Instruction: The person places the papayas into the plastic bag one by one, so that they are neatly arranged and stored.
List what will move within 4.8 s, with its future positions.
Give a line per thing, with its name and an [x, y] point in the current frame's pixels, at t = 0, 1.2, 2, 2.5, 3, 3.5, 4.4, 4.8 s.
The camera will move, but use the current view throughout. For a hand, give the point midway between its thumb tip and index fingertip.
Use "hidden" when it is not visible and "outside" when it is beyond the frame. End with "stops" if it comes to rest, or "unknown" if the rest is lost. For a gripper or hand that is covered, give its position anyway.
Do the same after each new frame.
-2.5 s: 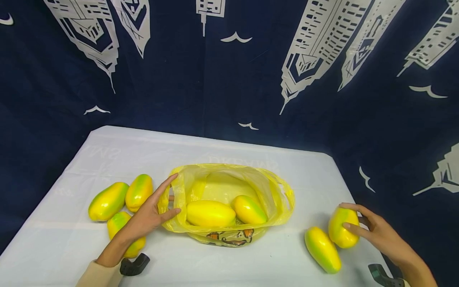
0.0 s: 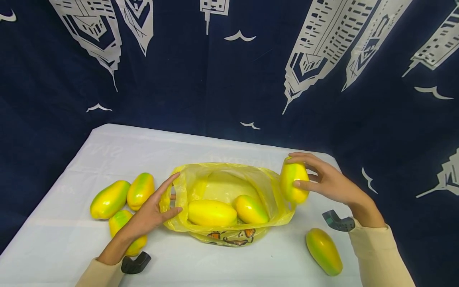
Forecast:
yellow-green papaya: [295, 182] [248, 184] [226, 187] [219, 187] [218, 188] [214, 191] [210, 194] [209, 194]
right hand: [295, 173] [245, 183] [225, 189] [218, 188] [216, 190] [213, 191] [210, 194] [209, 194]

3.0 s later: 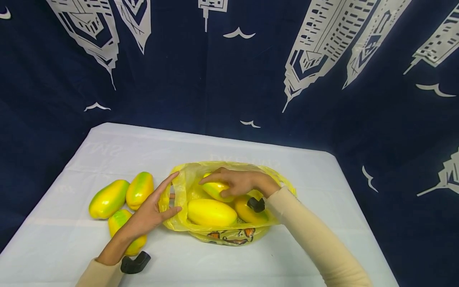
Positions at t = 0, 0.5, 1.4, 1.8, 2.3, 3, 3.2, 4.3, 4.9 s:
yellow-green papaya: [217, 187] [214, 190] [209, 193] [208, 193] [208, 191] [212, 189] stops
right hand: [215, 189] [212, 190] [209, 193] [209, 193] [208, 191] [212, 192] [214, 191] [289, 177] [320, 200]

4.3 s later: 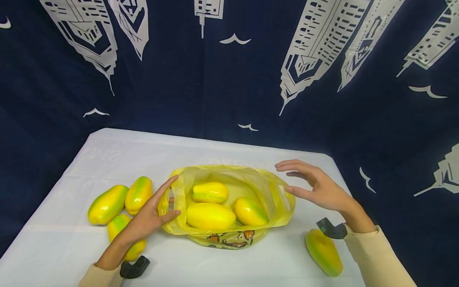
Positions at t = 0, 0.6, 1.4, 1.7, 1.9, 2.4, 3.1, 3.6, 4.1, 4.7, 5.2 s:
yellow-green papaya: [324, 253] [324, 253] [324, 253] [324, 253] [331, 259] [331, 260] [333, 249] [333, 230] [326, 210] [299, 193] [277, 195]
right hand: [286, 179] [317, 202] [323, 233] [323, 237] [324, 239] [324, 241] [327, 231] [329, 214] [325, 195] [298, 183] [273, 187]

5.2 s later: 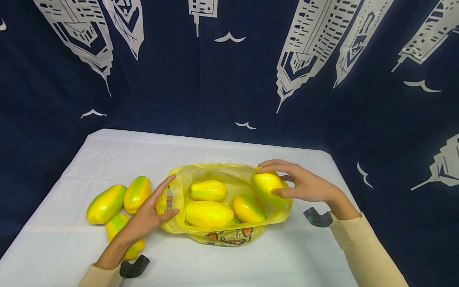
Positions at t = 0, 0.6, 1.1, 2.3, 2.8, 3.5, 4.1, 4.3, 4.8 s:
yellow-green papaya: [270, 189] [253, 191] [247, 186] [240, 186] stops
right hand: [270, 183] [252, 188] [244, 184] [238, 184] [237, 186] [237, 185] [285, 169] [295, 172] [288, 182]

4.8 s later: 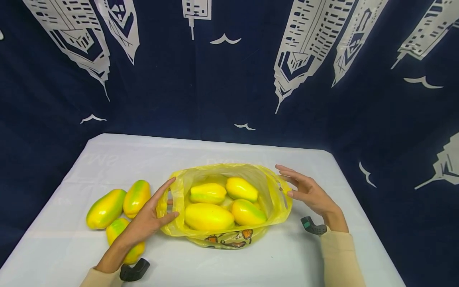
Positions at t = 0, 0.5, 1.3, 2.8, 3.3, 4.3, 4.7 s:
left hand: [182, 196] [182, 196] [181, 195] [137, 186] [118, 200] stops
right hand: [287, 184] [282, 191] stops

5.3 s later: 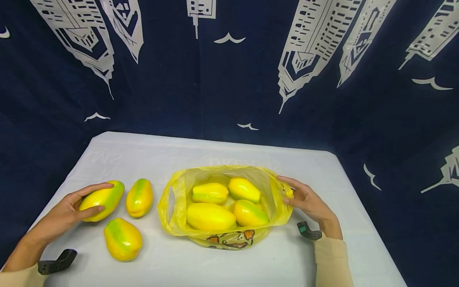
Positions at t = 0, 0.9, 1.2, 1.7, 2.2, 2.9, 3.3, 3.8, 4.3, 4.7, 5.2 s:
yellow-green papaya: [101, 201] [128, 190] [142, 188] [169, 185] [204, 188] [232, 190] [240, 192] [238, 192] stops
left hand: [115, 195] [140, 187] [152, 186] [178, 185] [214, 188] [245, 190] [253, 190] [250, 190] stops

